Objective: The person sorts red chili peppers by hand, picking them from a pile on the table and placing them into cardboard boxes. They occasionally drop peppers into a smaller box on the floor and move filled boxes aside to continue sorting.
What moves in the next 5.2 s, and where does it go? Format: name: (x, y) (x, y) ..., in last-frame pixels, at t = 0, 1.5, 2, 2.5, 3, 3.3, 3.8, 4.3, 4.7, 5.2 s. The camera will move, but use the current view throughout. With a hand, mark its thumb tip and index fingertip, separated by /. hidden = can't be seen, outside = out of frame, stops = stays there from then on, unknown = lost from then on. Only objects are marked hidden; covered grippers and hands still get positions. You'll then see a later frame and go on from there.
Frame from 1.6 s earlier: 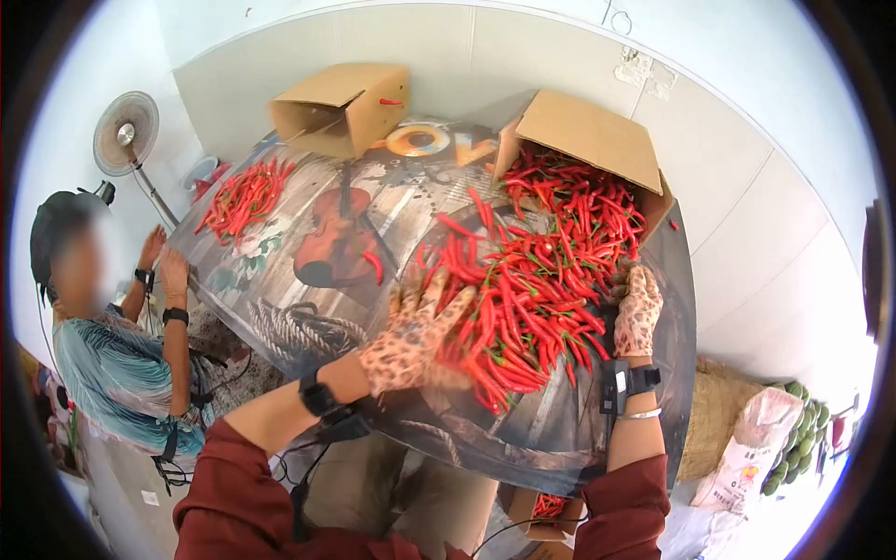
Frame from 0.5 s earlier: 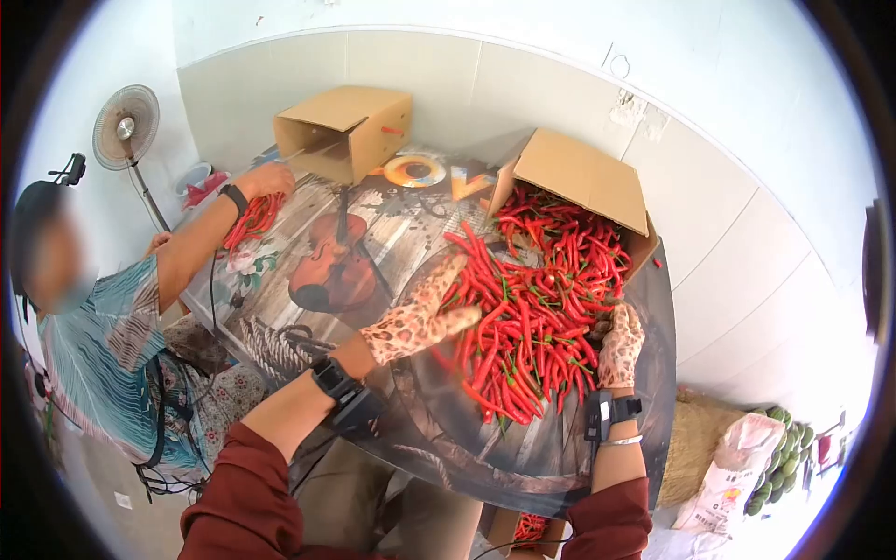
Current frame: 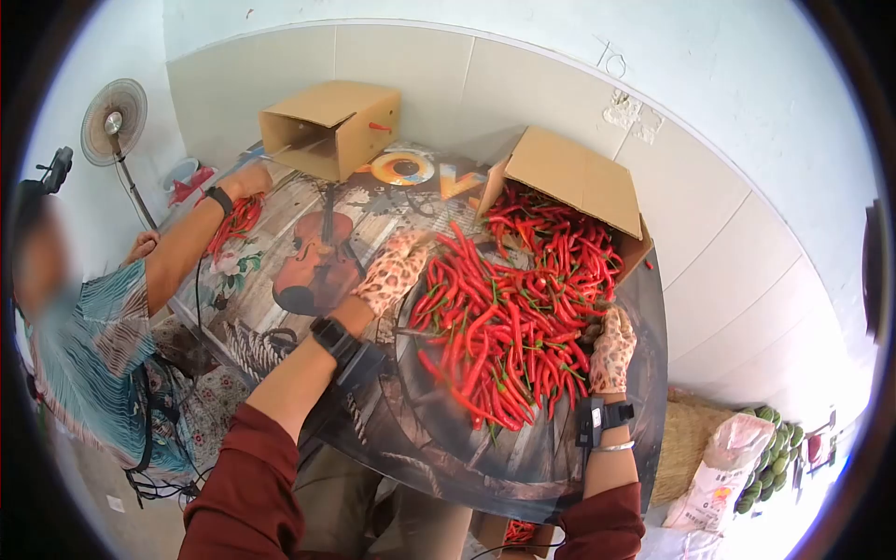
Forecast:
bunch of red chili peppers: hidden hidden hidden hidden (461, 238) (463, 237) (475, 251) (465, 235) (409, 291) (418, 295)
left hand: (420, 247)/(427, 234) (428, 265)/(435, 264) (430, 267)/(437, 265) (427, 263)/(430, 259) (441, 237)/(455, 216) (437, 241)/(449, 225) (452, 245)/(475, 230) (444, 248)/(445, 229) (412, 312)/(386, 289) (408, 314)/(407, 294)

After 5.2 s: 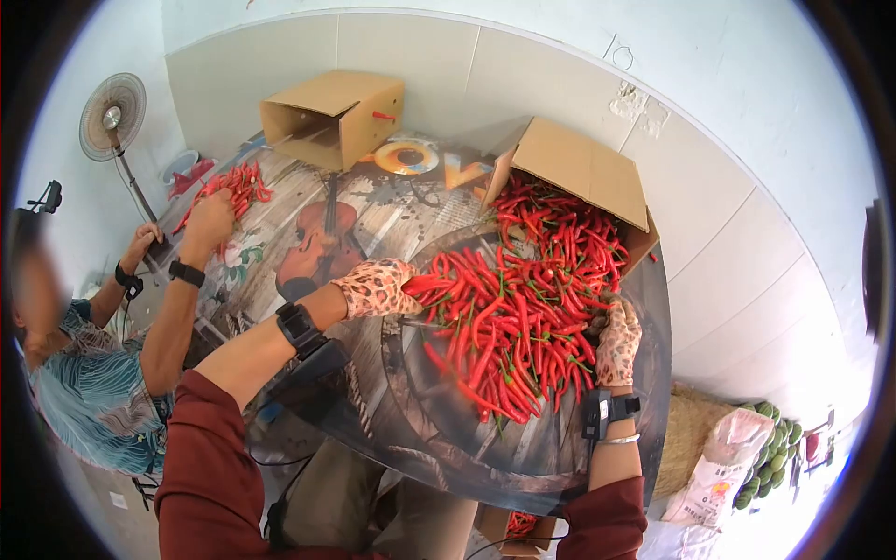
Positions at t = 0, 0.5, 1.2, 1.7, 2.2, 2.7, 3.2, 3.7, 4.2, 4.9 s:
bunch of red chili peppers: (424, 286) (419, 288) (428, 290) (443, 285) (458, 281) (454, 278) (446, 276) (430, 272) (414, 263) (436, 324)
left hand: (413, 305)/(412, 285) (414, 310)/(415, 281) (411, 300)/(433, 274) (419, 283)/(452, 273) (435, 274)/(486, 247) (436, 276)/(460, 255) (418, 288)/(423, 266) (418, 285)/(402, 262) (389, 306)/(418, 282) (447, 351)/(449, 333)

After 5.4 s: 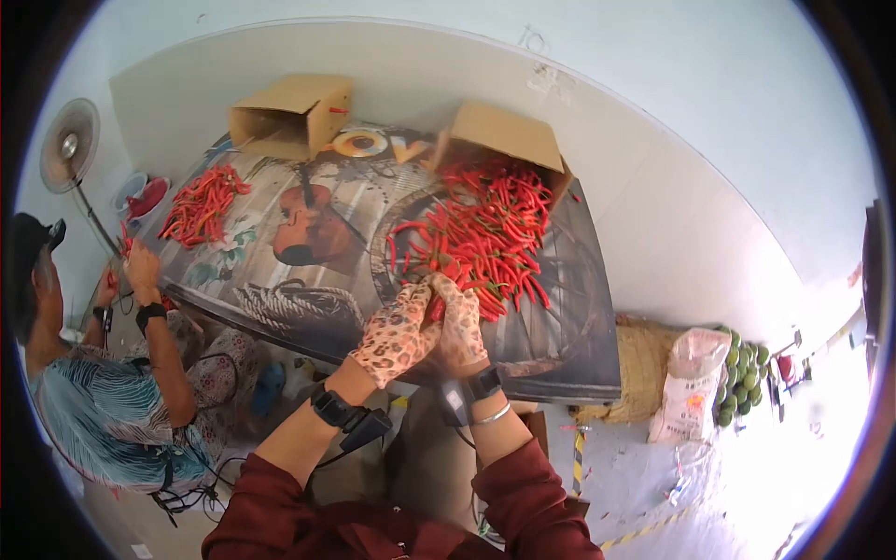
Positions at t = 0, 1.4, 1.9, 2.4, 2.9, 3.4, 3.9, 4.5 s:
left hand: (438, 326)/(432, 282) (385, 334)/(387, 314) (390, 332)/(392, 313) (316, 303)/(316, 287) stops
right hand: (443, 280)/(434, 278) (545, 459)/(553, 458) (641, 409)/(634, 407) (585, 354)/(590, 350) stops

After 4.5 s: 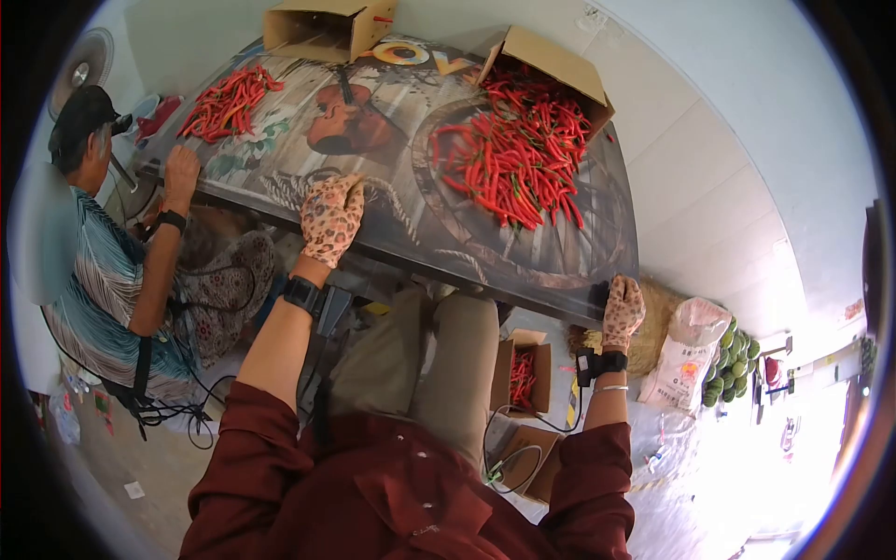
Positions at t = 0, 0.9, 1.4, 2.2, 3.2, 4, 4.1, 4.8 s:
bunch of red chili peppers: hidden hidden hidden hidden (517, 220) (518, 211) (522, 216) (546, 241)
right hand: (618, 279)/(620, 279) (619, 281)/(618, 280) (619, 281)/(619, 280) (620, 281)/(619, 282) (619, 281)/(620, 279) (504, 216)/(512, 204) (510, 219)/(516, 208) (552, 241)/(565, 217)

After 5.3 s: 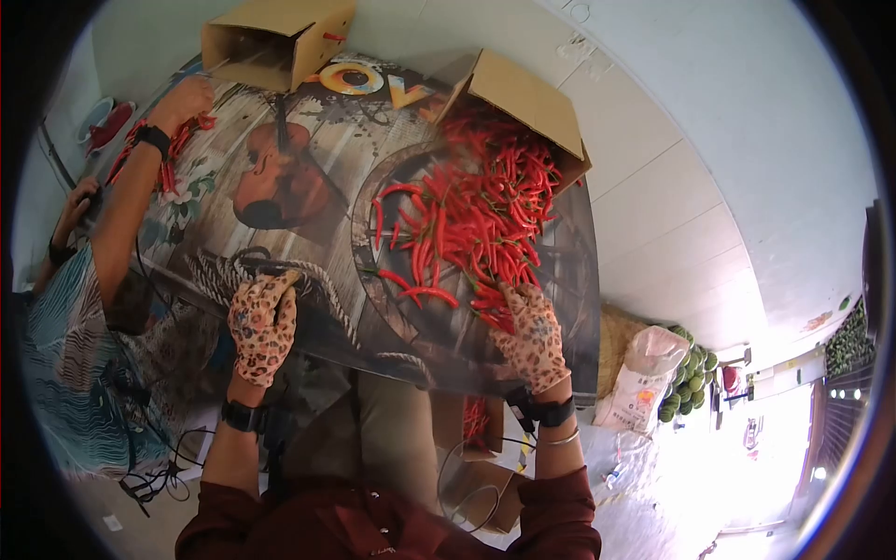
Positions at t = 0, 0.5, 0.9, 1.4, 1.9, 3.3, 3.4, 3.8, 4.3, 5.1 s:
bunch of red chili peppers: (494, 307) (494, 305) (496, 310) (509, 301) (571, 344) hidden hidden hidden hidden hidden
bunch of red chili peppers: hidden hidden hidden hidden hidden hidden hidden (431, 293) (414, 266) (409, 273)
right hand: (498, 332)/(508, 286) (497, 325)/(503, 281) (497, 328)/(508, 298) (506, 319)/(514, 293) (559, 359)/(556, 354) (506, 437)/(501, 429) (502, 427)/(498, 418) (454, 317)/(452, 301) (418, 283)/(435, 266) (418, 305)/(431, 273)

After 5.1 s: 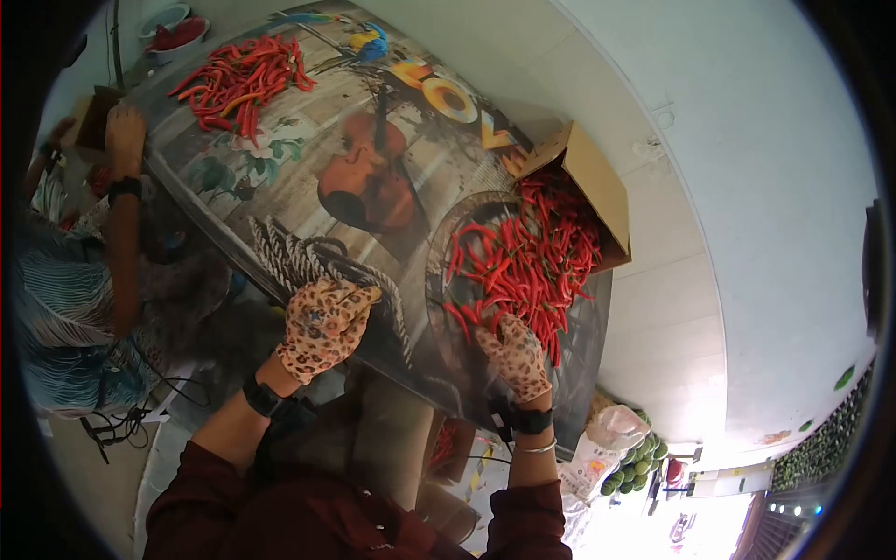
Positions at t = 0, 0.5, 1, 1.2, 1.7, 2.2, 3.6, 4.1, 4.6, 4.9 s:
bunch of red chili peppers: (479, 316) (469, 308) (465, 307) (467, 307) (465, 311) (509, 357) (471, 457) hidden hidden hidden
left hand: (360, 311)/(373, 294) (357, 315)/(370, 295) (357, 318)/(371, 293) (358, 323)/(369, 300) (359, 313)/(370, 298) (366, 308)/(374, 295) (354, 299)/(358, 279) (367, 306)/(370, 291) stops
right hand: (478, 346)/(494, 321) (468, 325)/(484, 302) (464, 322)/(479, 303) (468, 321)/(485, 296) (466, 329)/(475, 305) (500, 373)/(500, 360) (491, 459)/(500, 457) (481, 468)/(477, 460) (468, 415)/(440, 415) (385, 441)/(371, 441)

